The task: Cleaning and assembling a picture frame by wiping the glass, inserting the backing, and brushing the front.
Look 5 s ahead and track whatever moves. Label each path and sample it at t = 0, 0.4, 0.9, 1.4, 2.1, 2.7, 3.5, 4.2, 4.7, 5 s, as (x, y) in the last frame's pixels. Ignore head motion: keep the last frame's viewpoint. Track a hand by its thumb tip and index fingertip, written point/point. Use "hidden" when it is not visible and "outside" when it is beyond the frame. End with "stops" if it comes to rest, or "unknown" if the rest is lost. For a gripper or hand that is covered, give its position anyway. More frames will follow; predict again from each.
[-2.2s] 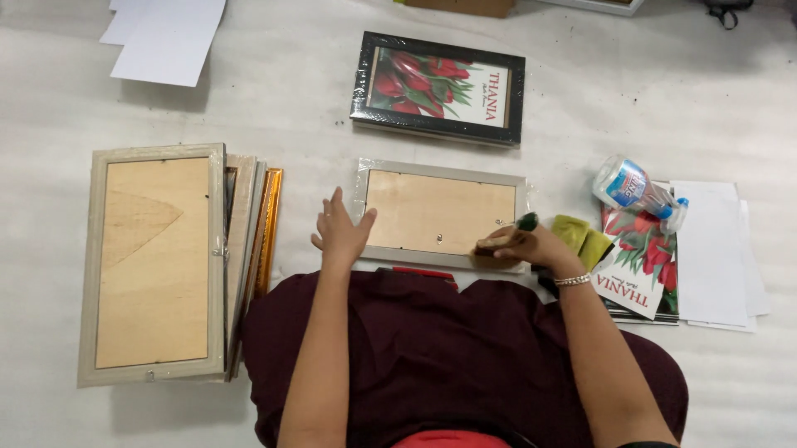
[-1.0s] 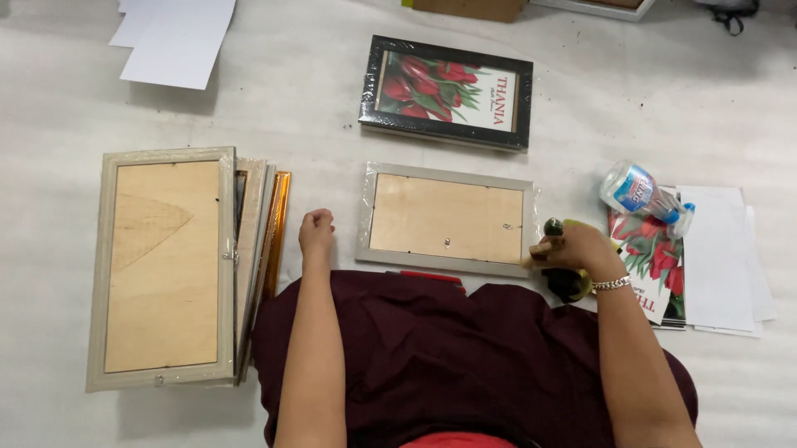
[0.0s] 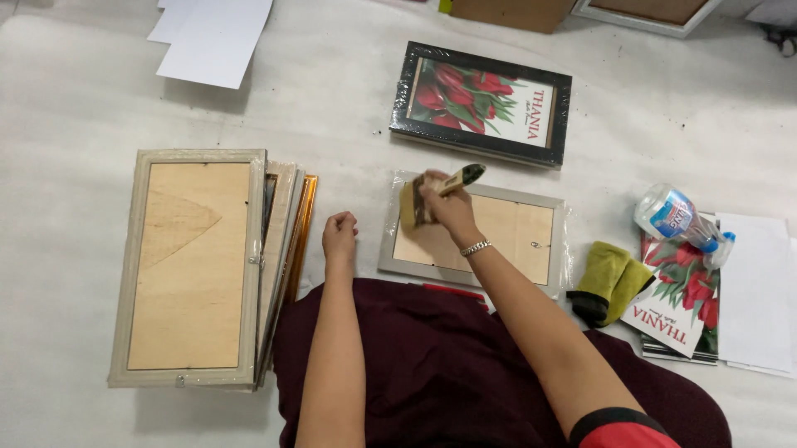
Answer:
wooden paintbrush with green tip: (438, 190) (425, 207) (435, 193) (571, 210) (478, 206) (546, 254) (546, 205) (508, 178) (485, 186) (434, 234)
right hand: (414, 191)/(423, 174) (407, 211)/(413, 201) (437, 204)/(431, 187) (570, 223)/(569, 208) (478, 212)/(474, 195) (541, 268)/(542, 253) (534, 211)/(542, 196) (496, 184)/(502, 183) (473, 193)/(479, 176) (423, 252)/(422, 230)

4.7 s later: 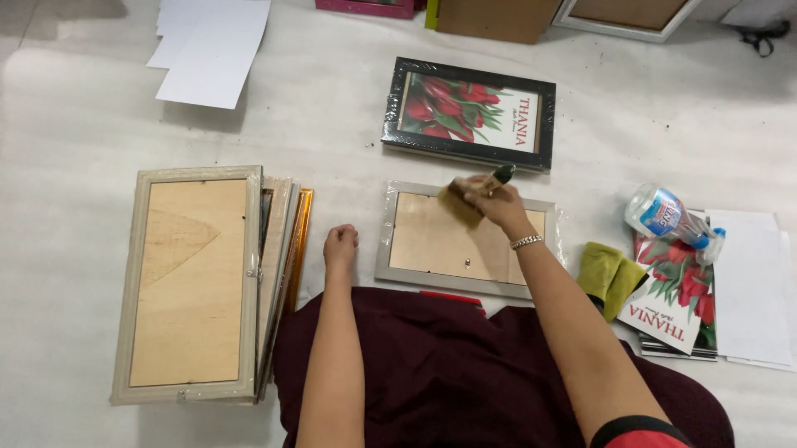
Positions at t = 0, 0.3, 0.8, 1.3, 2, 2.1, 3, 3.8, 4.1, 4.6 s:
wooden paintbrush with green tip: (474, 190) (427, 238) (272, 166) (112, 163) (440, 176) (436, 178) (468, 198) (470, 229) (580, 250) (457, 249)
left hand: (353, 232)/(353, 229) (354, 231)/(353, 228) (275, 225)/(274, 222) (240, 240)/(237, 240) (374, 231)/(371, 227) (374, 228)/(373, 226) (371, 222)/(375, 226) (373, 224)/(375, 224) (376, 224)/(378, 226) (369, 221)/(374, 223)
right hand: (464, 197)/(469, 181) (417, 255)/(415, 235) (288, 171)/(303, 178) (143, 195)/(178, 196) (433, 183)/(439, 186) (426, 187)/(438, 191) (456, 199)/(463, 183) (456, 228)/(467, 211) (568, 249)/(581, 232) (446, 252)/(456, 234)

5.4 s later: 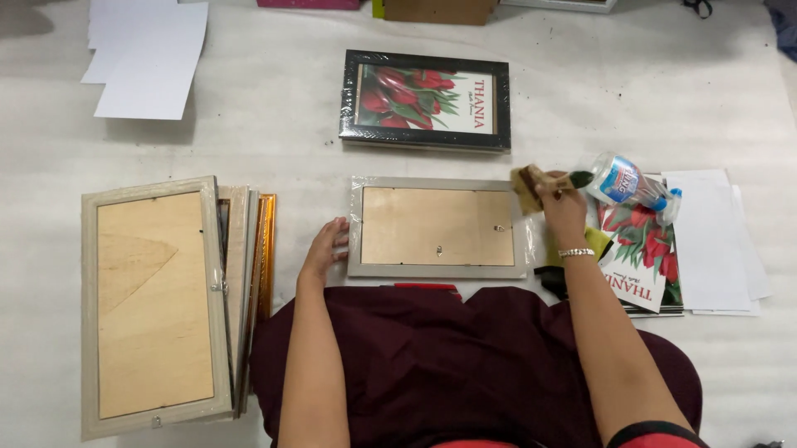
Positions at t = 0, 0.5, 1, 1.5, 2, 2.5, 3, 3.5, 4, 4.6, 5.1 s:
wooden paintbrush with green tip: (548, 185) (510, 181) (438, 207) (396, 231) (383, 237) (372, 222) (379, 174) (555, 191) (381, 218) (479, 220) (505, 238)
right hand: (535, 184)/(546, 181) (495, 185)/(510, 182) (435, 212)/(438, 202) (395, 241)/(400, 234) (378, 249)/(382, 239) (370, 233)/(371, 223) (374, 185)/(376, 162) (550, 202)/(555, 200) (374, 229)/(377, 208) (462, 220)/(471, 204) (502, 246)/(506, 224)

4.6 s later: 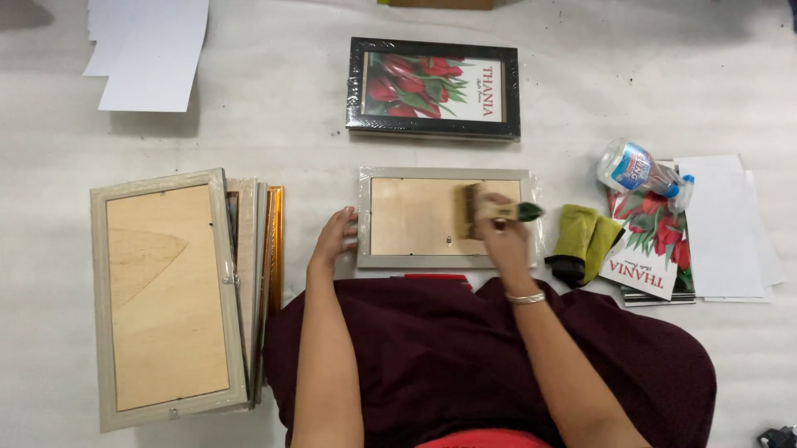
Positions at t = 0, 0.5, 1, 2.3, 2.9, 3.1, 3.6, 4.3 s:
wooden paintbrush with green tip: (492, 212) (518, 230) (574, 159) (560, 143) stops
small gold picture frame: (446, 218) (446, 218) (446, 218) (440, 218) (472, 177) (462, 197) (451, 206) (448, 207)
left hand: (348, 207)/(353, 210) (343, 210)/(345, 209) (361, 220)/(319, 204) (362, 216)/(348, 206) (359, 200)/(354, 179) (350, 207)/(356, 194) (372, 222)/(367, 214) (397, 258)/(391, 258)
right hand: (475, 213)/(483, 196) (515, 238)/(518, 216) (562, 177)/(569, 168) (526, 195)/(528, 192) (582, 176)/(579, 163) (574, 202)/(567, 192) (530, 237)/(541, 224) (443, 280)/(439, 269)

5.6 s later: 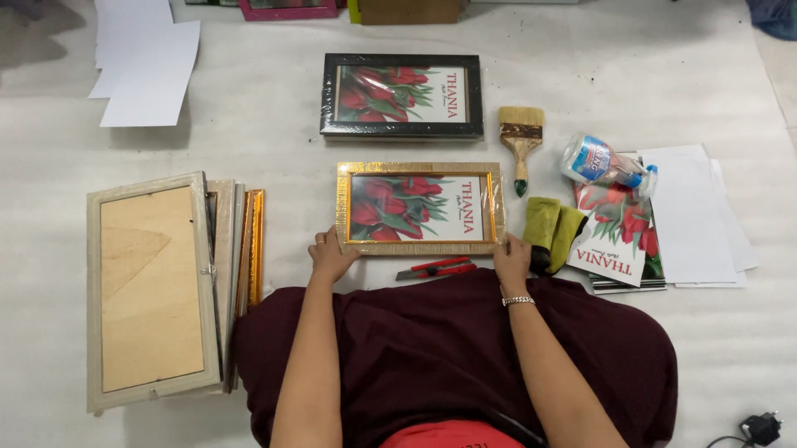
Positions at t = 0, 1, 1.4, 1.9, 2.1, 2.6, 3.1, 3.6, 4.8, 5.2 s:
wooden paintbrush with green tip: (521, 144) (521, 144) (523, 147) (537, 203) (535, 205) (503, 162) (366, 178) (487, 181) (410, 216) (484, 207)
left hand: (359, 255)/(334, 228) (339, 225)/(314, 226) (342, 228)/(315, 228) (345, 230)/(313, 228) (344, 229)/(313, 228) (348, 232)/(316, 228) (348, 233)/(316, 231) (350, 231)/(317, 229) (335, 231)/(319, 231) (338, 229)/(320, 231)
right hand: (497, 246)/(507, 234) (505, 224)/(512, 204) (521, 190)/(525, 179) (534, 200)/(544, 200) (519, 212)/(529, 189) (492, 165)/(497, 148) (364, 193)/(360, 178) (495, 193)/(493, 182) (414, 230)/(415, 217) (487, 220)/(502, 220)

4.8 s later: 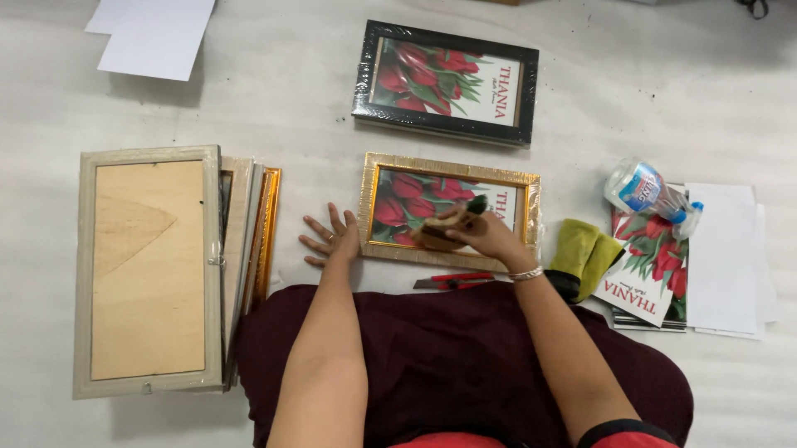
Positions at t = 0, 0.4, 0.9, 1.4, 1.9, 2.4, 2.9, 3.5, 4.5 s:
wooden paintbrush with green tip: (446, 225) (528, 227) (527, 178) (508, 152) (447, 168) (412, 182) (395, 205) (405, 162) (458, 200)
right hand: (442, 234)/(443, 217) (523, 235)/(536, 235) (508, 184)/(512, 165) (496, 159)/(501, 147) (436, 174)/(438, 158) (405, 188)/(407, 172) (393, 217)/(389, 199) (395, 165)/(403, 149) (440, 196)/(456, 187)

